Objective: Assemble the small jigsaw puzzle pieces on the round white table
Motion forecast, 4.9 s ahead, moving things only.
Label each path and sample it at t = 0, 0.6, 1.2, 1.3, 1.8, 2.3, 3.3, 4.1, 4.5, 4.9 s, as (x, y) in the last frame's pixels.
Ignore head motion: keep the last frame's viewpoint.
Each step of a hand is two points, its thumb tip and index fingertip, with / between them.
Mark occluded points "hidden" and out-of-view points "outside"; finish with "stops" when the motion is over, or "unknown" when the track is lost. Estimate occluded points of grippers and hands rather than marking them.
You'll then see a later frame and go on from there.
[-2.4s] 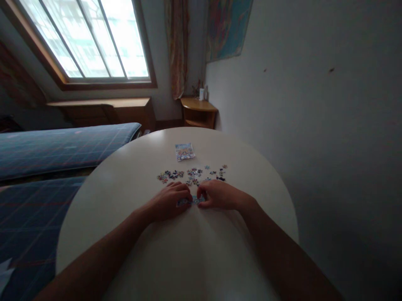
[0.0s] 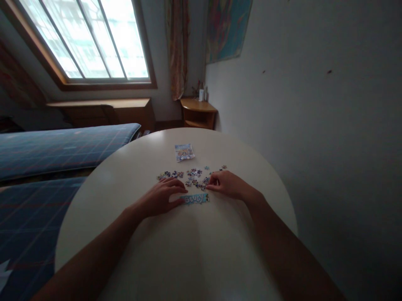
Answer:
reddish brown puzzle piece: hidden hidden (168, 203) (168, 203) (168, 203) (165, 188) (166, 187) (168, 182) hidden hidden
left hand: (184, 201)/(189, 195) (184, 199)/(188, 185) (178, 189)/(181, 181) (173, 184)/(176, 177) (175, 188)/(175, 170) (170, 193)/(169, 169) (166, 185)/(166, 184) (167, 183)/(166, 183) (176, 188)/(180, 186) (177, 188)/(180, 187)
right hand: (206, 188)/(211, 189) (202, 198)/(206, 193) (202, 197)/(192, 202) (201, 198)/(193, 202) (210, 185)/(210, 172) (208, 182)/(212, 168) (219, 176)/(220, 169) (226, 178)/(225, 173) (228, 177)/(227, 176) (229, 174)/(225, 167)

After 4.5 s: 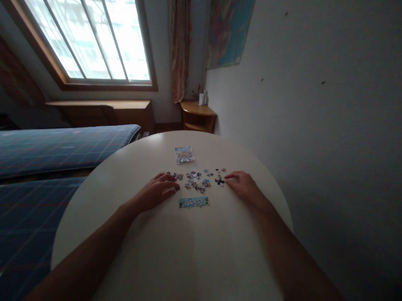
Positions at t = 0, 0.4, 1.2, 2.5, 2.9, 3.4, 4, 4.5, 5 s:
greenish puzzle piece: hidden hidden hidden hidden (221, 174) (195, 182) (190, 191) (190, 195) (187, 207)
left hand: (174, 190)/(178, 188) (176, 190)/(179, 189) (174, 188)/(175, 187) (180, 204)/(183, 196) (182, 203)/(184, 199) (188, 188)/(190, 186) (189, 190)/(189, 190) (190, 199)/(190, 193) (180, 199)/(180, 198)
right hand: (227, 181)/(225, 179) (227, 177)/(224, 171) (224, 178)/(221, 175) (221, 179)/(218, 174) (221, 175)/(221, 175) (197, 183)/(197, 184) (192, 195)/(192, 195) (191, 201)/(189, 192) (188, 212)/(190, 205)

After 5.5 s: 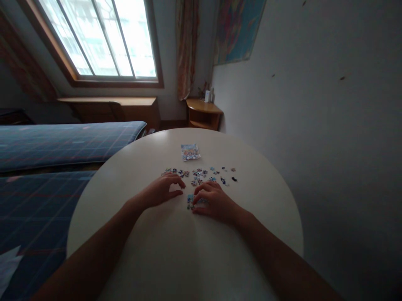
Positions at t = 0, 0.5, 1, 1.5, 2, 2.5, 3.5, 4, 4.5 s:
dark multicolored corner puzzle piece: hidden hidden hidden hidden hidden hidden (206, 184) (199, 187) (198, 186)
left hand: (182, 192)/(183, 189) (171, 177)/(172, 175) (167, 174)/(167, 172) (162, 173)/(160, 170) (166, 175)/(164, 172) (166, 174)/(166, 174) (195, 200)/(197, 186) (197, 190)/(197, 188) (198, 191)/(198, 188)
right hand: (193, 213)/(194, 206) (196, 209)/(193, 203) (207, 193)/(204, 186) (195, 211)/(197, 204) (196, 212)/(197, 208) (215, 186)/(209, 182) (207, 184)/(206, 183) (202, 188)/(201, 186) (201, 188)/(199, 187)

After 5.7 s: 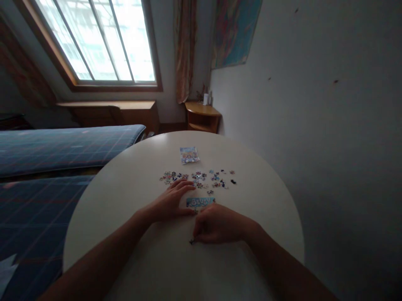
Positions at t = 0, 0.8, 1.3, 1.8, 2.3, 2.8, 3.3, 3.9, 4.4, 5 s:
left hand: (193, 214)/(196, 190) (193, 201)/(199, 189) (196, 203)/(202, 190) (195, 204)/(201, 190) (193, 208)/(198, 190) (191, 214)/(196, 190) (179, 188)/(181, 178) (186, 191)/(191, 182) (183, 187)/(186, 187) (164, 176)/(164, 175)
right hand: (200, 239)/(195, 241) (208, 190)/(205, 187) (207, 184)/(207, 186) (216, 179)/(214, 179) (225, 182)/(223, 181) (244, 177)/(239, 173) (232, 176)/(228, 172) (215, 184)/(210, 178) (215, 184)/(211, 179) (191, 186)/(190, 181)

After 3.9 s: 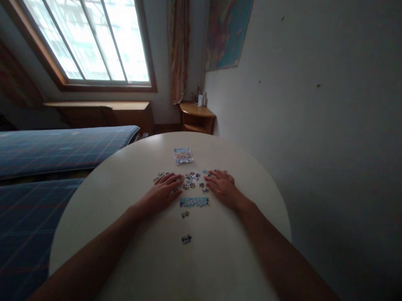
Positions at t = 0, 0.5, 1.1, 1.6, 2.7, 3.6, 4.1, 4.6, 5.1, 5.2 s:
dark blue puzzle piece: hidden hidden hidden hidden hidden (187, 181) (183, 186) (181, 190) (186, 221) (187, 223)
left hand: (180, 192)/(185, 182) (177, 188)/(180, 188) (158, 177)/(158, 176) (160, 177)/(159, 177) (185, 186)/(184, 186) (179, 182)/(181, 183) (179, 183)/(180, 184) (181, 186)/(178, 187) (186, 240)/(186, 190) (187, 242)/(186, 191)
right hand: (208, 183)/(204, 178) (209, 183)/(205, 179) (184, 186)/(184, 182) (182, 179)/(182, 181) (208, 172)/(206, 170) (188, 185)/(189, 185) (186, 190)/(184, 185) (183, 192)/(176, 185) (188, 218)/(185, 216) (189, 223)/(182, 219)

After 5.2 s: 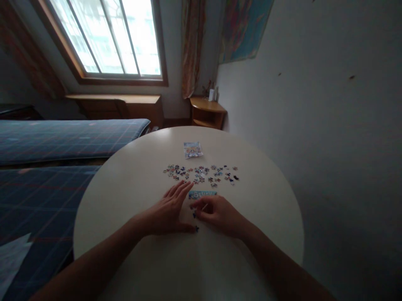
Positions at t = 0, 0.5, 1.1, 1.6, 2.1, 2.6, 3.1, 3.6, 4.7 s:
dark blue puzzle piece: (195, 215) (195, 224) stops
left hand: (194, 232)/(195, 184) (193, 234)/(199, 186) (193, 227)/(198, 190) (183, 201)/(187, 185) (192, 229)/(198, 188) (194, 226)/(197, 185) (177, 184)/(177, 173) (173, 184)/(175, 177) (182, 186)/(185, 182)
right hand: (197, 215)/(191, 210) (197, 222)/(192, 224) (193, 234)/(194, 226) (198, 211)/(192, 206) (197, 211)/(198, 209) (195, 219)/(195, 205) (198, 220)/(197, 201) (200, 215)/(197, 202) (198, 211)/(196, 203)

